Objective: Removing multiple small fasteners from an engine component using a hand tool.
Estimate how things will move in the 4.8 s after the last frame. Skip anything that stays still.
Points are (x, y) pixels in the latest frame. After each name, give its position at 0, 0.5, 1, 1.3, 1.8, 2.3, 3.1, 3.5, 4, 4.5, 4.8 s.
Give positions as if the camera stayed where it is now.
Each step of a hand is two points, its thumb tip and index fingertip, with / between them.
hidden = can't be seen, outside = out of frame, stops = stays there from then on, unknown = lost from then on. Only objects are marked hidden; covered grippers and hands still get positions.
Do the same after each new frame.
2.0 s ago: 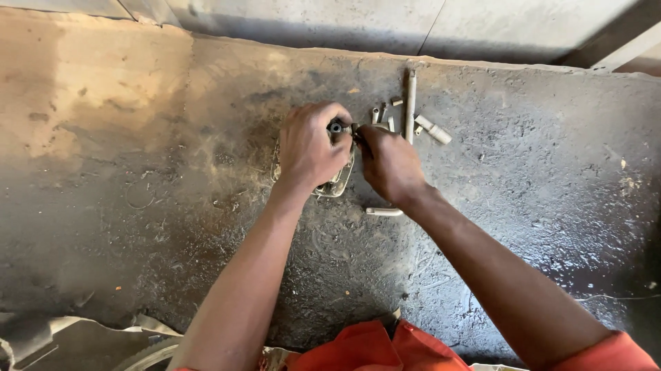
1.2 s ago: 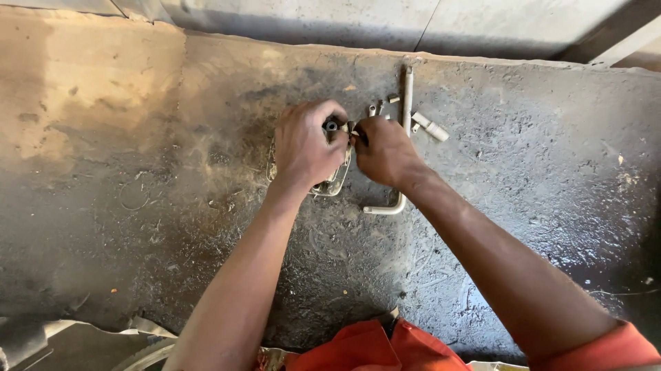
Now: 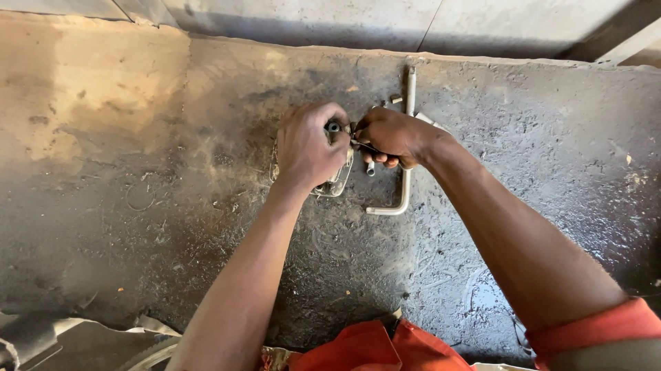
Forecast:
small metal spanner: (376, 149) (360, 140) (367, 138) (376, 150) (371, 143) (366, 137) (361, 133) (365, 139) (383, 153) (359, 141) (369, 139)
right hand: (363, 138)/(358, 146) (357, 149)/(359, 155) (362, 142)/(351, 151) (359, 140)/(356, 152) (370, 157)/(360, 139) (355, 143)/(349, 145) (350, 140)/(356, 145) (361, 144)/(351, 144) stops

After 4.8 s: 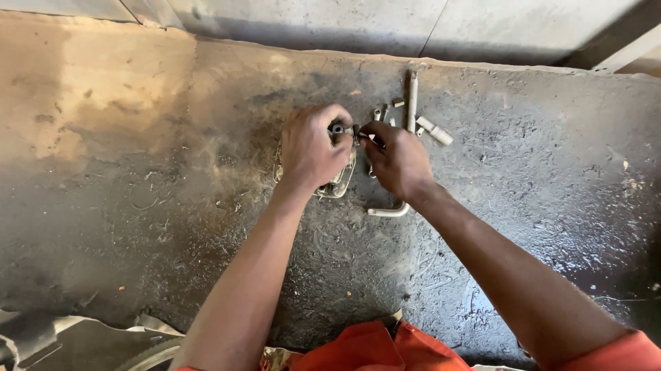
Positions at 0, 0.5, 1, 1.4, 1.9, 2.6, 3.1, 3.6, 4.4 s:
small metal spanner: (374, 140) (374, 147) (361, 144) (382, 156) (366, 139) (371, 151) (366, 140) (372, 156) hidden
right hand: (362, 146)/(359, 138) (361, 137)/(362, 149) (366, 152)/(365, 150) (365, 140)/(363, 143) (355, 147)/(360, 154) (364, 137)/(359, 150) (358, 144)/(361, 154) (362, 143)/(358, 146) (368, 152)/(367, 151)

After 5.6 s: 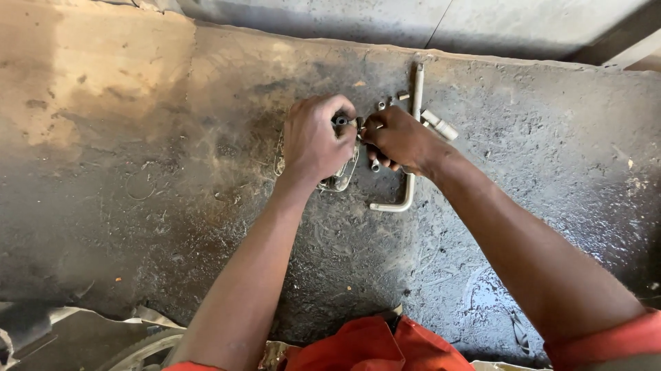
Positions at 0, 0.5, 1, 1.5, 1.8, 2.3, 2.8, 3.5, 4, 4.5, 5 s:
small metal spanner: (377, 148) (374, 134) (386, 153) (381, 150) (370, 136) (386, 149) (365, 136) (386, 148) (363, 134) (387, 153) (387, 149)
right hand: (360, 137)/(362, 148) (364, 142)/(365, 136) (367, 138)/(363, 149) (360, 136)/(363, 147) (369, 148)/(371, 142) (363, 131)/(365, 143) (375, 142)/(377, 144) (365, 133)/(364, 144) (367, 142)/(368, 143) (371, 138)/(369, 137) (361, 135)/(365, 133)

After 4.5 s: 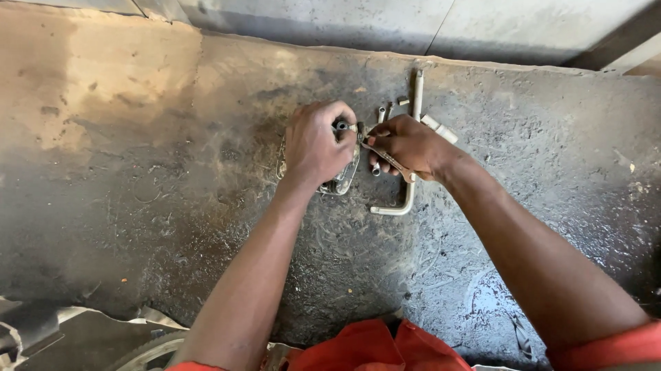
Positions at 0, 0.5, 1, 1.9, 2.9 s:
small metal spanner: (387, 158) (387, 154) (379, 142) (404, 101) hidden
right hand: (371, 143)/(369, 142) (362, 140)/(366, 138) (365, 143)/(361, 138) (398, 106)/(400, 102) (376, 107)/(377, 112)

